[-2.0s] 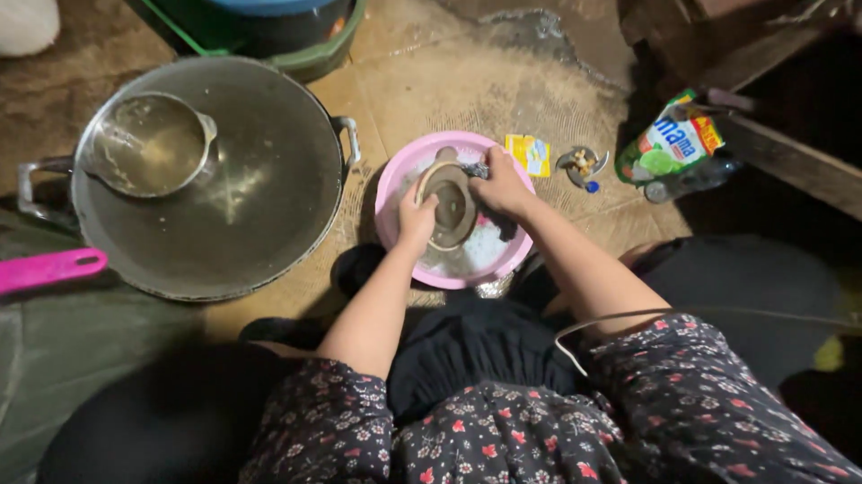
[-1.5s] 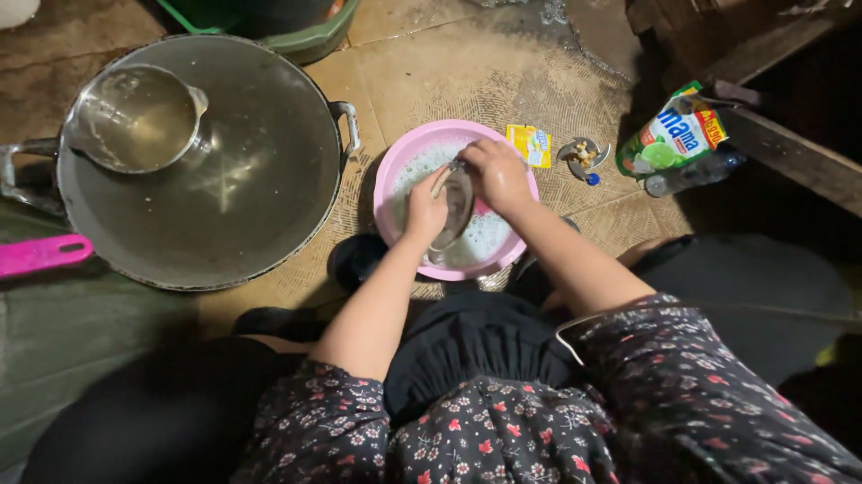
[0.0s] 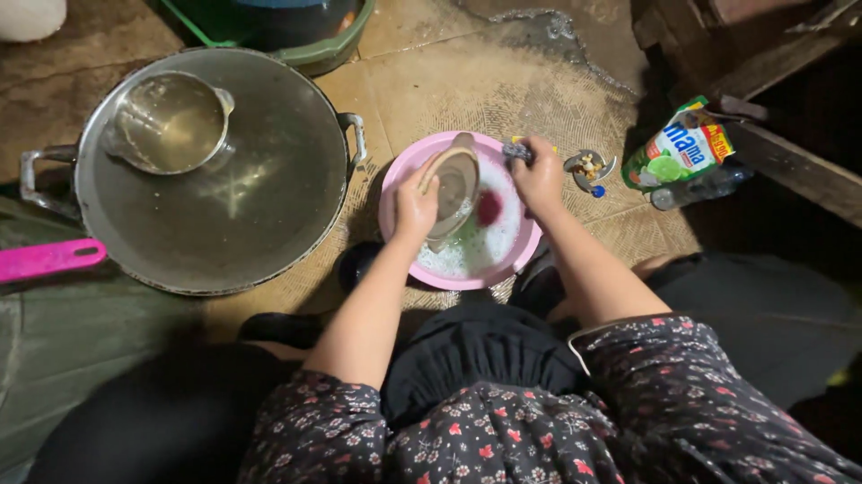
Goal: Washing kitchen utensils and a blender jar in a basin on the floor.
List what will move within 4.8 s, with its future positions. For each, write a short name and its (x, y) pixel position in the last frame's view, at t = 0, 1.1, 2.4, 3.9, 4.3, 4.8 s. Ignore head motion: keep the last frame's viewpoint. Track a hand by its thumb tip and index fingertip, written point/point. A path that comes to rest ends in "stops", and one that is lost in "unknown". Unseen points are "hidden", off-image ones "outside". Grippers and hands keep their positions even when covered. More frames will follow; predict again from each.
steel wool scourer: (517, 152) (462, 175) (467, 163) (492, 151) (471, 153) (483, 150)
left hand: (441, 179)/(442, 155) (448, 186)/(451, 161) (442, 177)/(444, 169) (440, 170)/(439, 164) (440, 176)/(434, 178) (437, 177)/(432, 179)
right hand: (508, 162)/(507, 147) (477, 174)/(474, 155) (468, 176)/(460, 157) (496, 162)/(495, 146) (489, 158)/(485, 141) (487, 163)/(485, 146)

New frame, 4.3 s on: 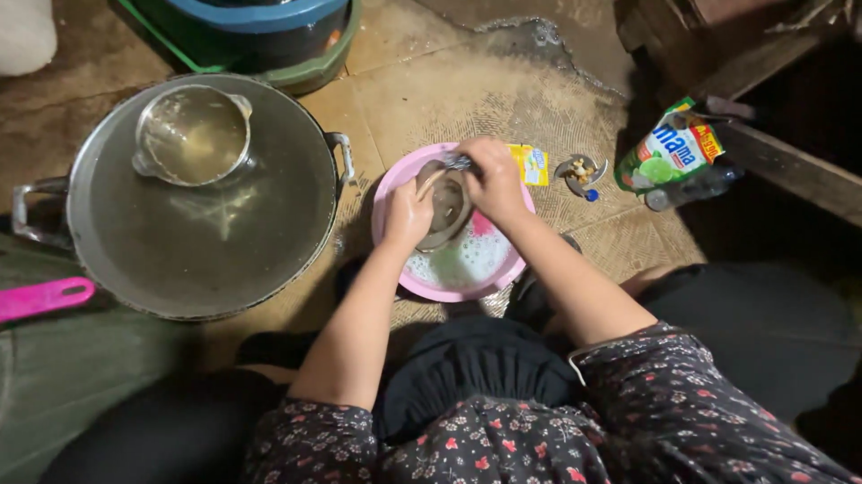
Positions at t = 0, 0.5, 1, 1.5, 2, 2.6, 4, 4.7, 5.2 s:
round translucent blender lid: (440, 204) (439, 202) (433, 183) (446, 188) (436, 208) (436, 202) (438, 191) (436, 199) (423, 215)
steel wool scourer: (458, 163) (470, 159) (488, 164) (504, 167) (497, 165) (460, 171) (479, 151) (495, 145) (429, 183)
left hand: (430, 186)/(425, 188) (427, 187)/(422, 190) (416, 177)/(413, 180) (409, 166)/(411, 144) (429, 192)/(428, 184) (426, 185)/(430, 165) (419, 185)/(419, 166) (429, 193)/(425, 157) (422, 186)/(423, 168)
right hand: (477, 166)/(471, 150) (475, 171)/(471, 154) (487, 170)/(483, 155) (483, 176)/(484, 165) (483, 190)/(483, 158) (465, 175)/(455, 152) (475, 177)/(455, 149) (480, 149)/(484, 130) (453, 176)/(459, 156)

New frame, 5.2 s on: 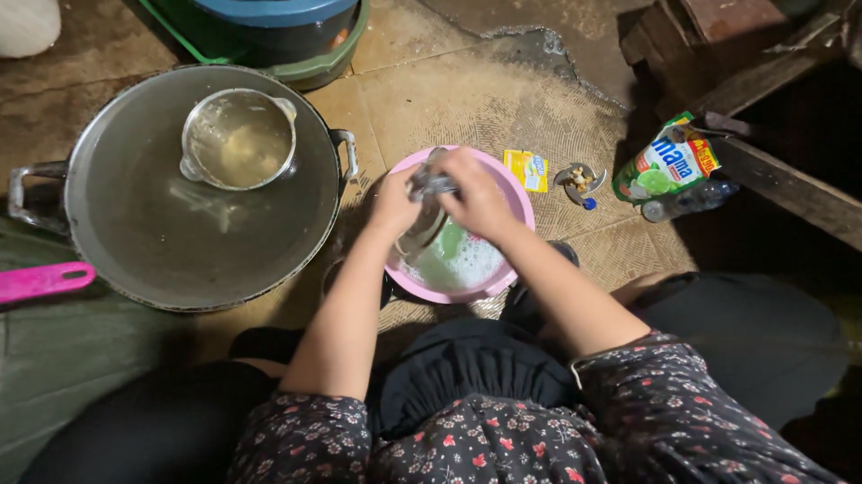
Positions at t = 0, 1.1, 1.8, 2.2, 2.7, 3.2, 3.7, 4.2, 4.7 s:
round translucent blender lid: (423, 215) (435, 214) (439, 221) (441, 215) (437, 206) (441, 200) (436, 187) (442, 189) (434, 190)
steel wool scourer: (432, 183) (436, 183) (455, 181) (465, 174) (505, 153) (465, 159) (486, 165) (499, 163) (467, 157)
left hand: (423, 187)/(425, 169) (434, 193)/(441, 167) (432, 199)/(441, 180) (435, 198)/(444, 176) (434, 185)/(434, 162) (434, 181)/(435, 157) (427, 174)/(425, 152) (422, 173)/(410, 148) (430, 178)/(432, 150)
right hand: (456, 177)/(464, 157) (457, 186)/(448, 168) (454, 196)/(442, 180) (462, 187)/(453, 174) (495, 164)/(489, 147) (476, 167)/(468, 151) (489, 166)/(483, 150) (480, 170)/(483, 150) (471, 169)/(484, 132)

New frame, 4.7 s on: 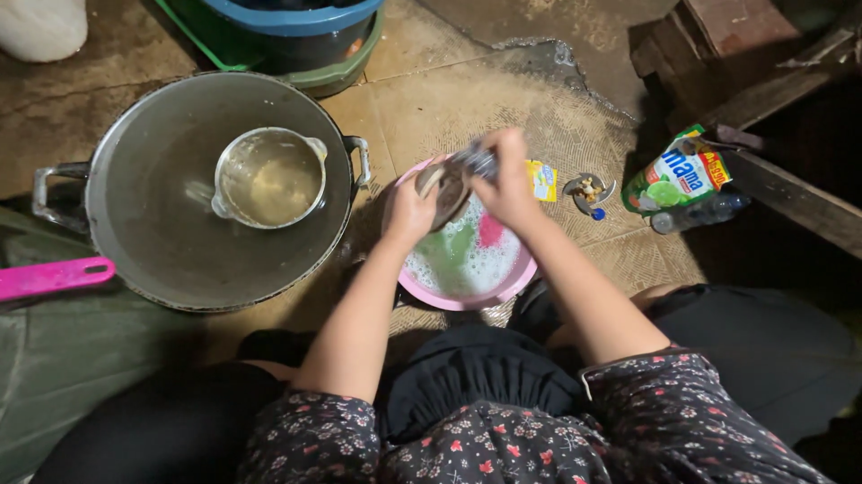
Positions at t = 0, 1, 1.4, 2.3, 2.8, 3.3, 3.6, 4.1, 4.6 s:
round translucent blender lid: (443, 194) (452, 192) (449, 198) (446, 203) (449, 193) (444, 202) (433, 177) (429, 185) (417, 180)
steel wool scourer: (477, 161) (490, 168) (472, 175) (490, 164) (503, 158) (441, 195) (461, 190) (422, 210) (422, 213)
left hand: (440, 181)/(443, 154) (440, 185)/(452, 163) (441, 185)/(447, 163) (432, 190)/(428, 182) (429, 169)/(428, 172) (401, 155)/(429, 164) (402, 157)/(424, 170) (389, 155)/(410, 147) (378, 146)/(395, 131)
right hand: (481, 174)/(495, 137) (490, 176)/(479, 160) (491, 169)/(483, 158) (492, 175)/(482, 160) (498, 169)/(496, 150) (454, 204)/(433, 180) (474, 196)/(469, 174) (440, 231)/(424, 215) (442, 227)/(422, 219)

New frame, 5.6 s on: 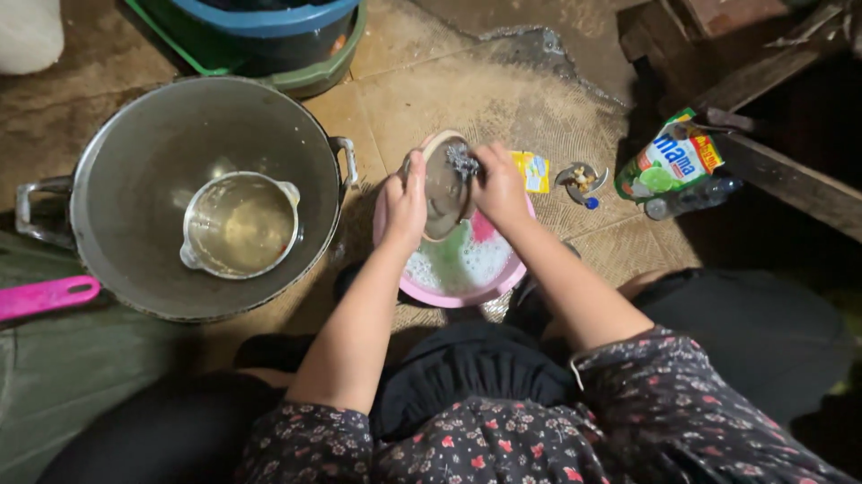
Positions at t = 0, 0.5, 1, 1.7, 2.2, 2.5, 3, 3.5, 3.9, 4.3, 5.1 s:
round translucent blender lid: (443, 186) (406, 159) (410, 164) (409, 164) (440, 200) (428, 179) (424, 172) (449, 192) (441, 202) (427, 213) (428, 186)
steel wool scourer: (462, 160) (414, 188) (418, 189) (437, 185) (453, 164) (451, 207) (464, 165) (435, 200) (428, 191) (491, 195) (474, 213)
left hand: (419, 155)/(424, 165) (372, 174)/(380, 159) (371, 176)/(389, 162) (349, 176)/(376, 155) (409, 154)/(423, 170) (392, 158)/(409, 158) (371, 172)/(400, 161) (402, 169)/(424, 161) (390, 163)/(423, 163) (436, 203)/(425, 187) (411, 192)/(405, 182)
right hand: (476, 180)/(467, 158) (432, 207)/(421, 187) (431, 211)/(417, 195) (455, 201)/(435, 188) (464, 185)/(450, 170) (459, 220)/(454, 211) (460, 179)/(450, 168) (451, 189)/(439, 171) (444, 198)/(431, 187) (499, 194)/(499, 185) (472, 226)/(472, 206)

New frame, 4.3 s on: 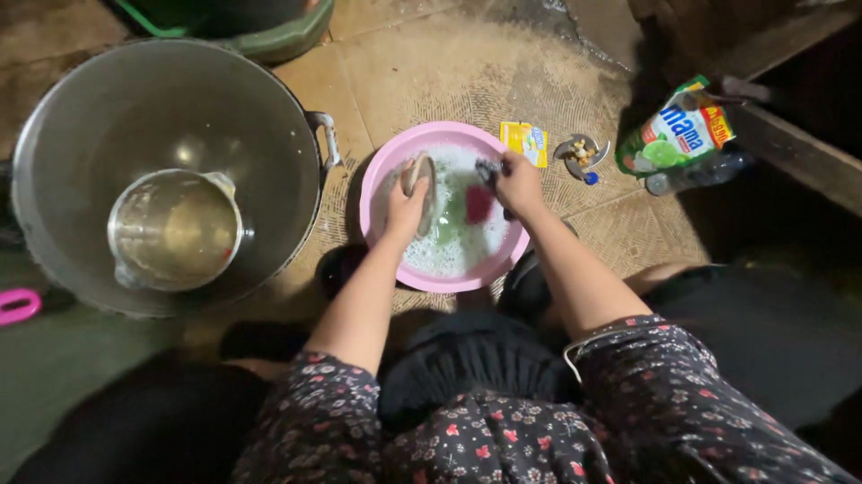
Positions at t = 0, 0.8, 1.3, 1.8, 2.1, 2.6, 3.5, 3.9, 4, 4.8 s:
round translucent blender lid: (420, 192) (420, 160) (415, 163) (427, 184) (430, 183) (436, 179) (433, 195) (433, 194) (441, 187) (419, 170)
steel wool scourer: (490, 171) (470, 187) (489, 172) (433, 153) (418, 156) (448, 139) (421, 160) (423, 152) (456, 136) (453, 179)
left hand: (430, 182)/(417, 163) (403, 166)/(396, 155) (385, 156)/(378, 152) (378, 162)/(386, 170) (378, 158)/(397, 161) (392, 150)/(395, 163) (399, 152)/(406, 162) (395, 156)/(406, 161) (392, 154)/(404, 154) (399, 147)/(405, 156)
right hand: (499, 169)/(499, 159) (468, 201)/(468, 179) (480, 181)/(489, 170) (437, 170)/(426, 153) (436, 165)/(431, 145) (451, 157)/(441, 135) (440, 157)/(435, 141) (442, 155)/(440, 137) (450, 148)/(450, 131) (457, 181)/(457, 158)

